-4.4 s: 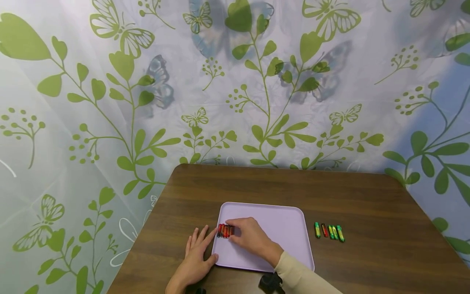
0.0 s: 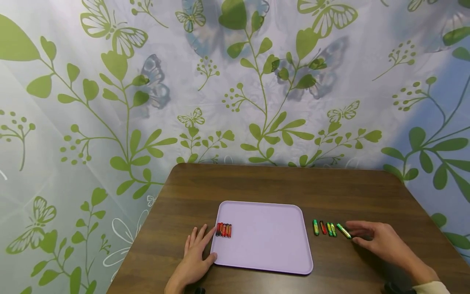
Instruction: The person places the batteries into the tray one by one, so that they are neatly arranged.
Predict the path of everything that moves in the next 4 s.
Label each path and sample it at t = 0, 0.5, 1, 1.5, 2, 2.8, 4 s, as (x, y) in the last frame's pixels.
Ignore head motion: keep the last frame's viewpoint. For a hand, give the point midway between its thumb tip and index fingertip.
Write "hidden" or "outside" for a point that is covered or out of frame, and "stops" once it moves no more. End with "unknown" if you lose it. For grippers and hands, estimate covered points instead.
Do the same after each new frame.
green and yellow battery: (344, 231) (339, 233) (337, 231) (335, 225) (310, 216) (271, 218) (236, 227)
right hand: (353, 235) (347, 234) (338, 231) (337, 225) (312, 216) (274, 218) (238, 228)

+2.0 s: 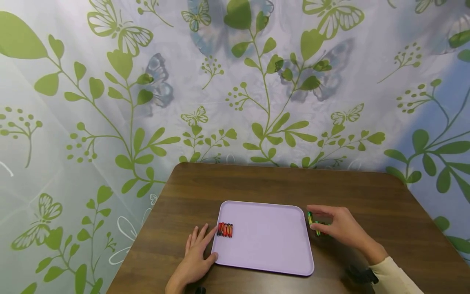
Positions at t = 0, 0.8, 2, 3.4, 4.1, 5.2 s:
green and yellow battery: (311, 219) (272, 220) (237, 228) (234, 231) stops
right hand: (313, 219) (274, 220) (238, 229) (259, 225) (302, 228) (336, 230)

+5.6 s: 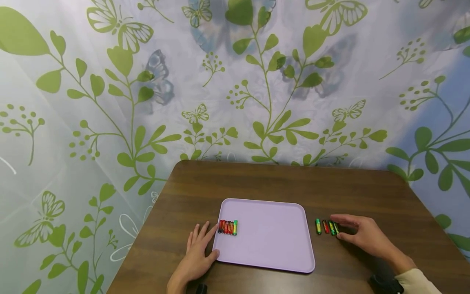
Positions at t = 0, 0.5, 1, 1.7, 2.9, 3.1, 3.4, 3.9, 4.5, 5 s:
green and yellow battery: (336, 228) (325, 223) (304, 216) (264, 219) (239, 227) stops
right hand: (337, 228) (327, 222) (304, 216) (266, 220) (239, 227) (239, 228) (250, 221) (285, 217) (325, 219) (335, 225)

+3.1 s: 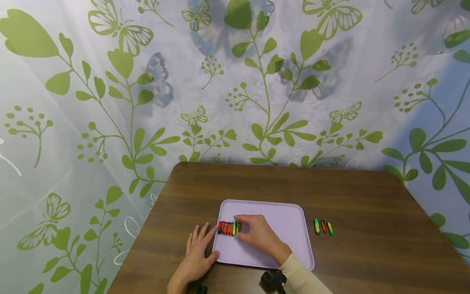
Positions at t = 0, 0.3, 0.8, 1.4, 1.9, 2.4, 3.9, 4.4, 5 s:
green and yellow battery: (330, 229) (330, 229) (330, 229) (330, 229) (330, 229) (330, 227) (273, 220) (252, 224) (241, 227)
right hand: (239, 228) (249, 221) (284, 217) (323, 219) (333, 225) (330, 227) (275, 221) (253, 226) (242, 228)

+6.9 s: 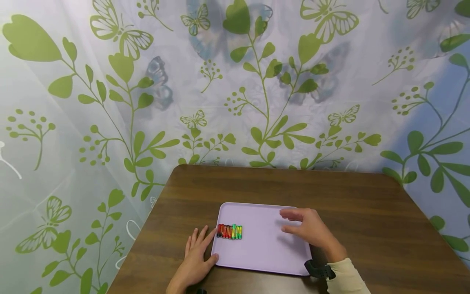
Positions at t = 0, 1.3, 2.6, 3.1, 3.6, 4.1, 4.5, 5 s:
red and black battery: hidden (323, 229) (287, 221) (270, 223) (253, 224) (243, 230) stops
right hand: (284, 222) (324, 228) (289, 222) (272, 223) (254, 226) (244, 232) (243, 232) (250, 229)

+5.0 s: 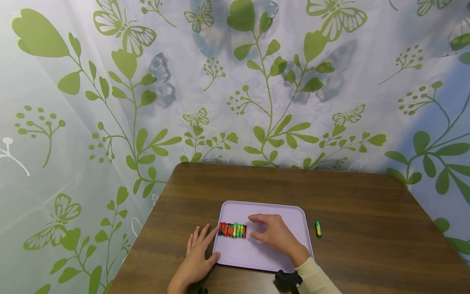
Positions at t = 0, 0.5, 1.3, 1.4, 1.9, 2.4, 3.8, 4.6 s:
green and yellow battery: (318, 229) (318, 229) (318, 229) (318, 229) (318, 229) (318, 229) (264, 225) hidden
right hand: (253, 229) (267, 225) (305, 221) (309, 221) (319, 226) (318, 227) (266, 225) unknown

